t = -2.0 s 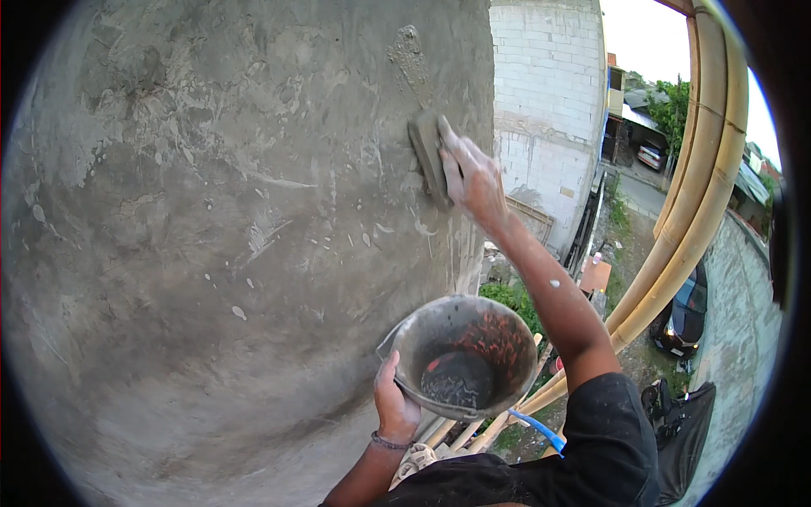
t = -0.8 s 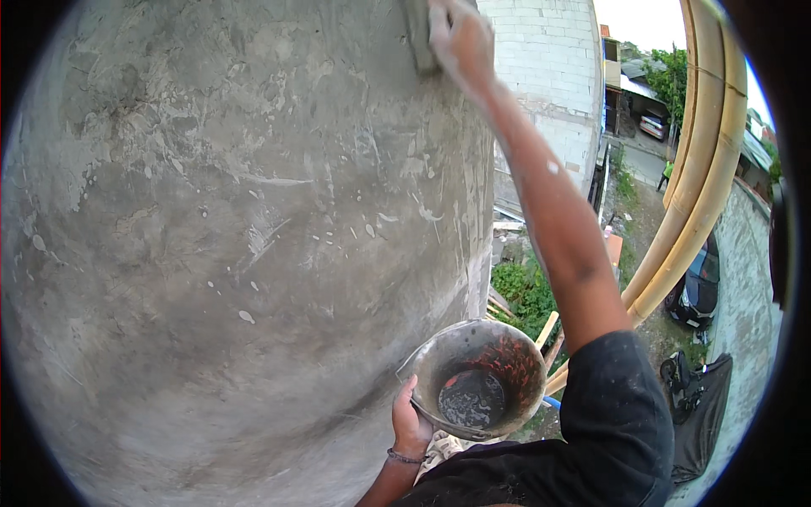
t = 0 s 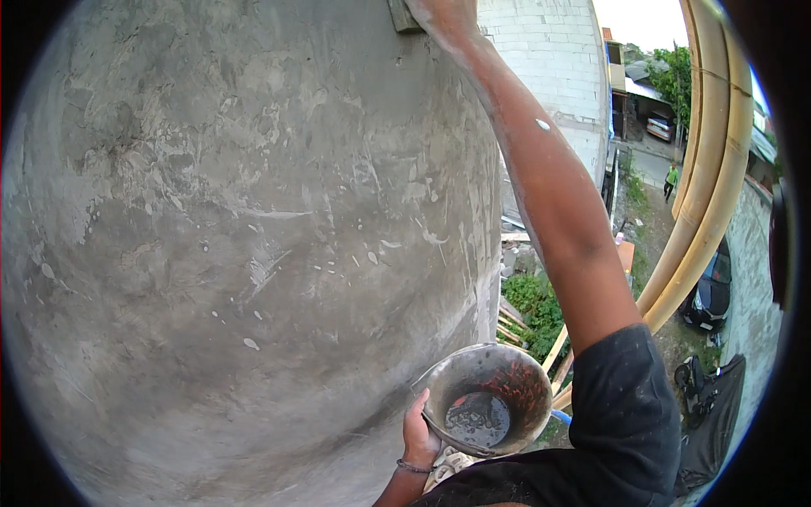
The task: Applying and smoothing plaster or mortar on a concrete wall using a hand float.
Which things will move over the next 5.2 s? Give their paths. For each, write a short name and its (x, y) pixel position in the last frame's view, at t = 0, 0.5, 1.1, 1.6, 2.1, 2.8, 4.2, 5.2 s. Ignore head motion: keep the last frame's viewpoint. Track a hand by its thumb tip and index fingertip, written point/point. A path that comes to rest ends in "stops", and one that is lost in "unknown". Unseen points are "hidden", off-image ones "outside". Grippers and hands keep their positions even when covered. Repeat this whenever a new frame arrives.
rectangular plastering float: (403, 13) outside (378, 21) outside outside outside (385, 156) (501, 111)
left hand: (424, 391)/(435, 384) (424, 390)/(436, 384) (424, 394)/(436, 387) (427, 398)/(440, 390) (417, 408)/(431, 404) (437, 394)/(449, 387) (429, 403)/(440, 396) (426, 402)/(441, 395)
right hand: outside outside (407, 9)/outside outside outside outside (408, 130)/(388, 110) (517, 112)/(499, 94)

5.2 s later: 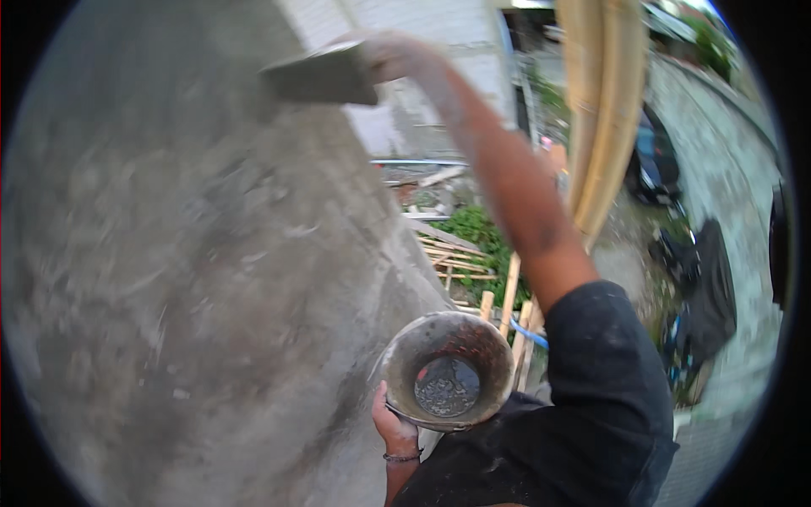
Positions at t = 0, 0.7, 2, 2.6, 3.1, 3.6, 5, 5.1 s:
rectangular plastering float: (324, 77) (327, 51) (463, 317) (440, 351) (453, 353) (211, 117) (215, 78) (201, 146)
mortar-stained bucket: (447, 371) (447, 372) (427, 354) (430, 354) (439, 338) (408, 308) (432, 351) (430, 351)
left hand: (379, 384)/(392, 371) (385, 380)/(396, 368) (381, 349)/(383, 337) (393, 342)/(393, 331) (397, 341)/(398, 333) (337, 338)/(348, 319) (367, 368)/(374, 359) (367, 370)/(376, 359)
right hand: (341, 70)/(318, 62) (314, 29)/(308, 30) (458, 304)/(447, 298) (436, 348)/(438, 343) (446, 294)/(441, 304) (215, 102)/(204, 77) (218, 66)/(208, 51) (214, 107)/(200, 92)

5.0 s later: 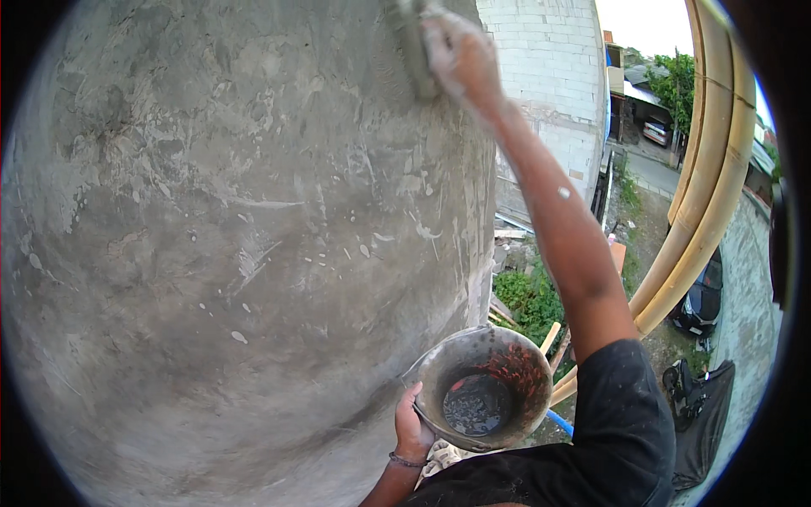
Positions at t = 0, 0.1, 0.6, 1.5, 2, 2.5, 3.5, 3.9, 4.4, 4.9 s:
rectangular plastering float: (416, 48) (374, 102) (450, 52) (405, 19) (311, 60) (353, 106) (467, 159) (444, 39) (439, 32) (363, 94)
left hand: (415, 383)/(424, 377) (413, 385)/(424, 377) (426, 382)/(438, 375) (436, 376)/(450, 369) (434, 376)/(448, 370) (422, 378)/(433, 372) (427, 384)/(439, 378) (426, 386)/(436, 381) (416, 396)/(427, 388) (420, 401)/(432, 393)
right hand: (426, 39)/(418, 20) (408, 74)/(397, 52) (442, 48)/(434, 28) (408, 13)/(399, 3) (352, 42)/(335, 24) (378, 79)/(367, 65) (475, 146)/(474, 120) (460, 19)/(453, 13) (456, 2)/outside (383, 84)/(366, 64)

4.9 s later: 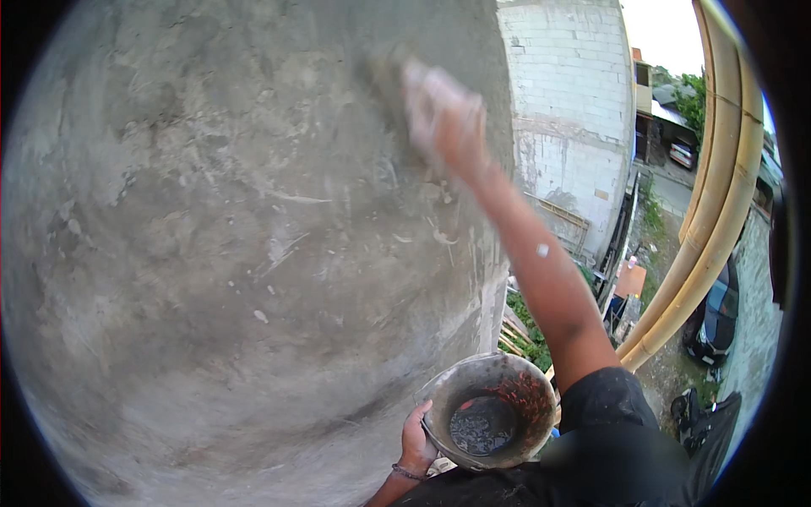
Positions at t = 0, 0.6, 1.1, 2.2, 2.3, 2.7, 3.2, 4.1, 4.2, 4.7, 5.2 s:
rectangular plastering float: (397, 104) (392, 38) (344, 82) outside outside outside outside outside (243, 103) (518, 353) (499, 413)
mortar-stained bucket: (488, 412) (491, 414) (488, 409) (485, 392) (486, 393) (486, 395) (487, 400) (481, 406) (481, 406) (481, 414) (486, 423)
left hand: (427, 402)/(440, 396) (430, 403)/(444, 395) (430, 398)/(441, 390) (427, 390)/(438, 388) (430, 389)/(441, 386) (430, 388)/(438, 384) (433, 388)/(443, 383) (424, 394)/(437, 387) (420, 394)/(433, 386) (421, 397)/(430, 390) (462, 389)/(470, 374)
right hand: (415, 96)/(400, 77) (397, 28)/(393, 18) (350, 57)/(339, 37) outside outside outside outside outside (277, 92)/(244, 57) (521, 346)/(514, 330) (505, 408)/(500, 399)

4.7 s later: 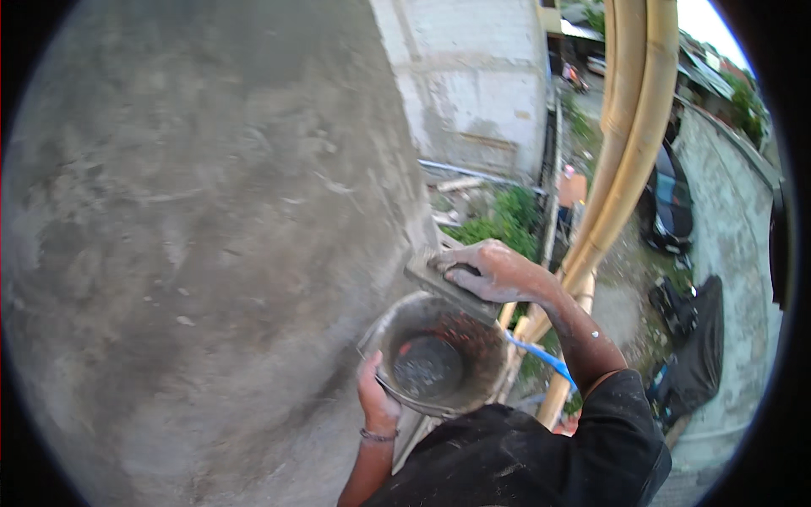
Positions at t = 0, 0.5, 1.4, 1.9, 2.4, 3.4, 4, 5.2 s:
rectangular plastering float: (451, 284) (457, 349) (468, 335) (504, 299) (499, 236) (323, 4) outside outside
mortar-stained bucket: (440, 355) (443, 363) (443, 345) (466, 330) (463, 286) (470, 290) (467, 296) (467, 301)
left hand: (375, 354)/(382, 344) (405, 335)/(411, 318) (397, 319)/(403, 306) (406, 297)/(418, 297) (413, 262)/(421, 259) (420, 260)/(430, 262) (418, 268)/(429, 269) (415, 275)/(424, 275)
right hand: (451, 276)/(440, 262) (461, 343)/(454, 334) (470, 320)/(461, 322) (510, 284)/(493, 285) (500, 225)/(485, 219) outside outside outside

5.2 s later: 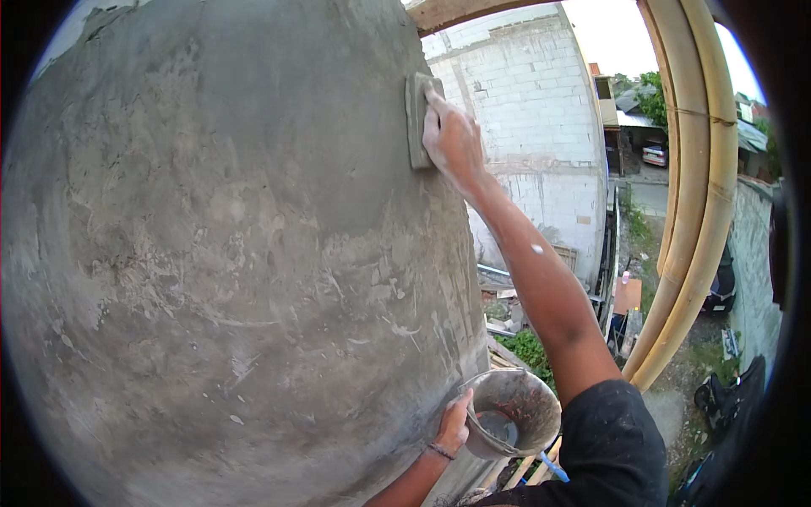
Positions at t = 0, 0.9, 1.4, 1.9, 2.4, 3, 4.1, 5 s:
rectangular plastering float: (423, 120) (450, 143) (432, 99) (413, 82) (398, 56) (423, 122) (411, 253) (417, 200)
left hand: (464, 388)/(472, 388) (465, 392)/(474, 392) (458, 396)/(466, 395) (463, 397)/(472, 396) (463, 397)/(471, 398) (455, 402)/(465, 401) (461, 409)/(471, 408) (464, 411)/(475, 411)
right hand: (428, 123)/(423, 98) (455, 141)/(449, 108) (423, 117)/(407, 83) (426, 75)/(419, 46) (405, 24)/(398, 12) (435, 111)/(427, 94) (426, 237)/(413, 210) (429, 180)/(424, 152)

